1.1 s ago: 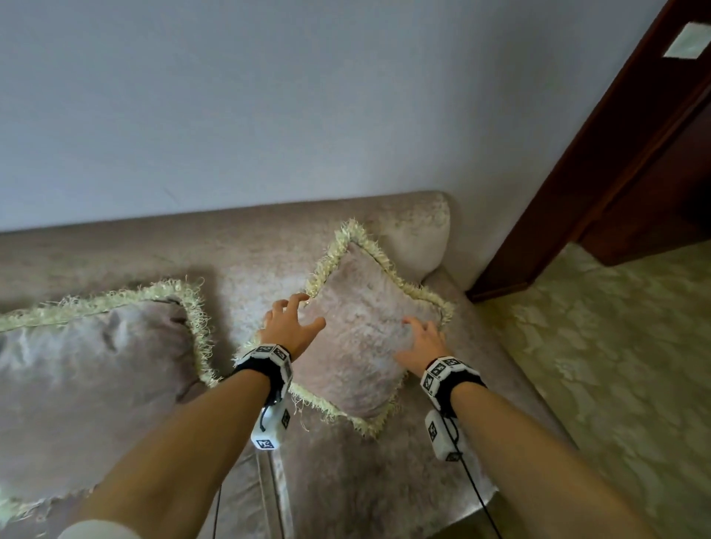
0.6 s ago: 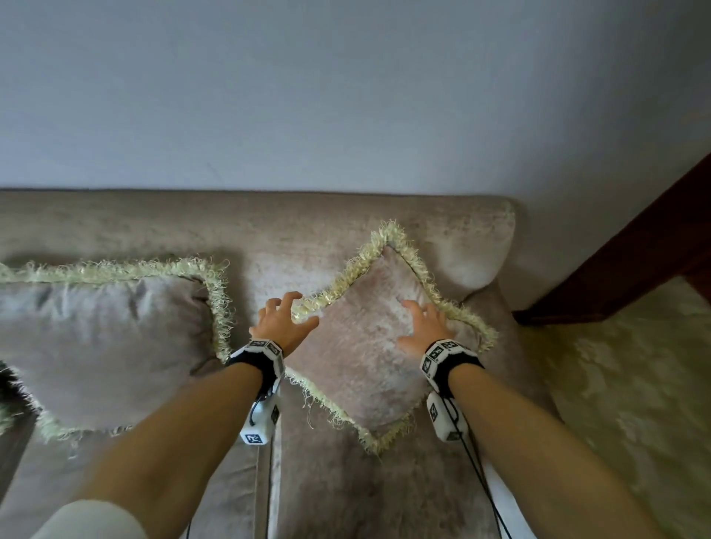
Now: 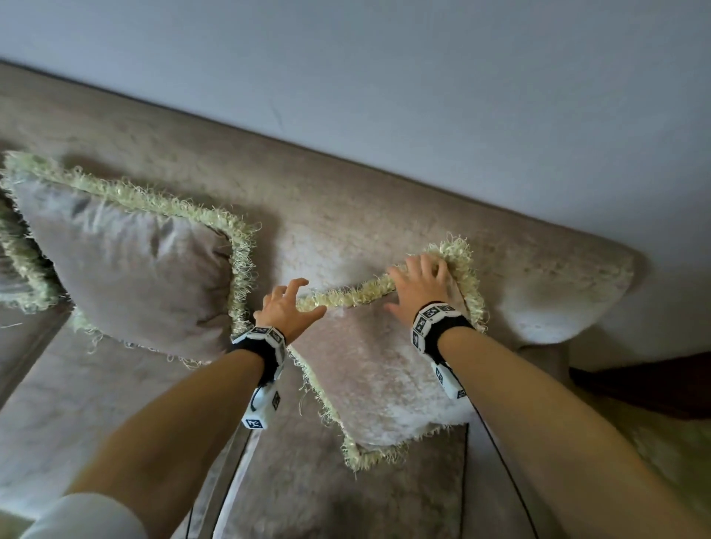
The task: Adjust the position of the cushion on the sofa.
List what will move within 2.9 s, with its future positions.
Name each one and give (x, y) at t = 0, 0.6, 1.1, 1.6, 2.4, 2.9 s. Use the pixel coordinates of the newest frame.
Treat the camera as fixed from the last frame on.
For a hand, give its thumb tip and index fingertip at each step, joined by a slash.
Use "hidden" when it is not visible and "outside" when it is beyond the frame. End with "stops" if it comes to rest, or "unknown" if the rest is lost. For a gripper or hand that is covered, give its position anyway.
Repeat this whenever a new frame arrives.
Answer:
mauve velvet cushion with yellow fringe: (383, 358) (376, 351) (377, 370) (388, 391) (380, 375) (388, 394)
left hand: (325, 307)/(307, 284) (334, 323)/(314, 303) (336, 337)/(313, 334) (353, 360)/(323, 354) (369, 302)/(330, 288) (377, 339)/(338, 331)
right hand: (386, 305)/(391, 269) (366, 320)/(385, 298) (372, 336)/(391, 317) (394, 361)/(420, 342) (409, 331)/(445, 350) (445, 372)/(458, 332)

